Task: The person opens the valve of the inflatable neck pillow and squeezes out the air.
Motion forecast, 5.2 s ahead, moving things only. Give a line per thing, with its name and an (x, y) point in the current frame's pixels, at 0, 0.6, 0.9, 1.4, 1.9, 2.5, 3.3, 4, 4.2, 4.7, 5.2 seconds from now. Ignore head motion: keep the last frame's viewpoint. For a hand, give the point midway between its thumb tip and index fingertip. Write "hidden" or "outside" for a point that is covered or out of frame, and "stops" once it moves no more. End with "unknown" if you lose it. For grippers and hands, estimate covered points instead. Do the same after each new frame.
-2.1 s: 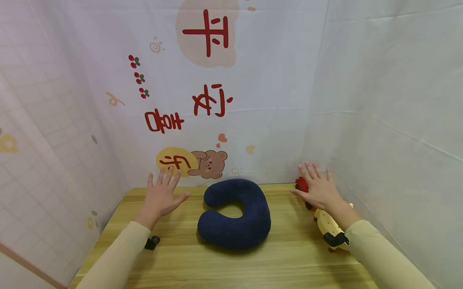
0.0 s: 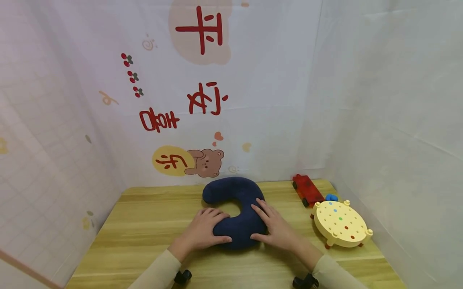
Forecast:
navy blue inflatable neck pillow: (247, 215) (248, 217) (248, 218) (247, 223) (245, 225) (243, 225) (240, 223) stops
right hand: (251, 223) (250, 225) (249, 228) (245, 241) (243, 243) (241, 240) (239, 234) (248, 229) (254, 226) (249, 229) (245, 231)

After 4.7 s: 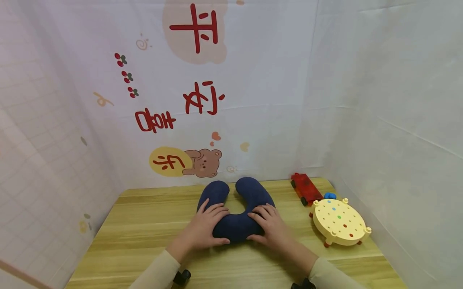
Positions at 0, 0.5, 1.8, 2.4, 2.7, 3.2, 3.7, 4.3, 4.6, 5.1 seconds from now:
right hand: (247, 230) (244, 232) (270, 235) (273, 235) (273, 235) (274, 235) (272, 236) (265, 241) (259, 242) (255, 244)

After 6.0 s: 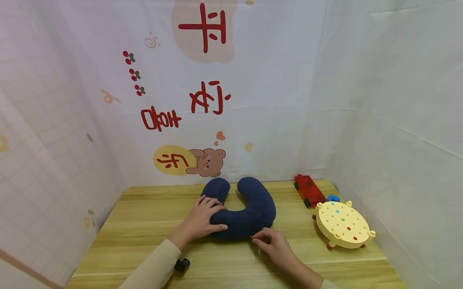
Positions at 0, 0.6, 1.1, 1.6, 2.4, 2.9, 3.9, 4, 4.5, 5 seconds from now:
left hand: (227, 220) (227, 221) (227, 221) (228, 220) (225, 218) (221, 223) (223, 222) (223, 222) (224, 222) (217, 219)
right hand: (252, 243) (246, 246) (241, 246) (238, 245) (236, 245) (237, 244) (226, 249) (225, 249) (221, 250) (220, 250)

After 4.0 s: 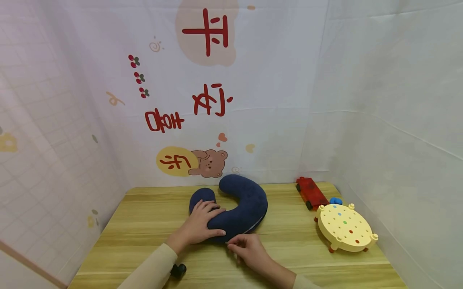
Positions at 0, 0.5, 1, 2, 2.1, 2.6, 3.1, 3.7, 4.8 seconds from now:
left hand: (224, 223) (225, 223) (218, 220) (219, 221) (219, 221) (219, 221) (222, 220) (244, 227) (237, 217)
right hand: (226, 250) (222, 251) (221, 250) (231, 245) (238, 241) (247, 225) (246, 225) (246, 223) (244, 211)

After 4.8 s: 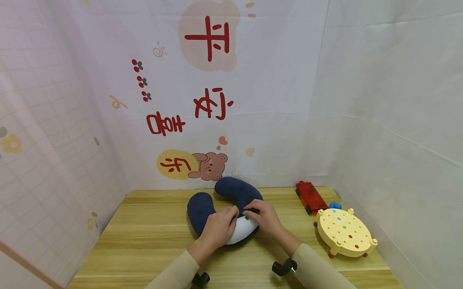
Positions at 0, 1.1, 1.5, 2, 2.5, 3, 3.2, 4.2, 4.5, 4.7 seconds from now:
left hand: (237, 220) (241, 223) stops
right hand: (243, 214) (244, 223) (246, 222) (247, 222) (247, 222) (248, 223) (247, 225) (249, 226) (249, 223) (246, 224)

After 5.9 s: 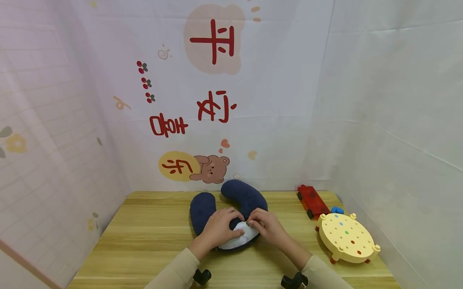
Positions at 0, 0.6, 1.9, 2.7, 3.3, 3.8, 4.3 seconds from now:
left hand: (244, 229) (245, 230) (244, 231) (241, 237) stops
right hand: (248, 225) (250, 226) (248, 230) (244, 238) (239, 239) stops

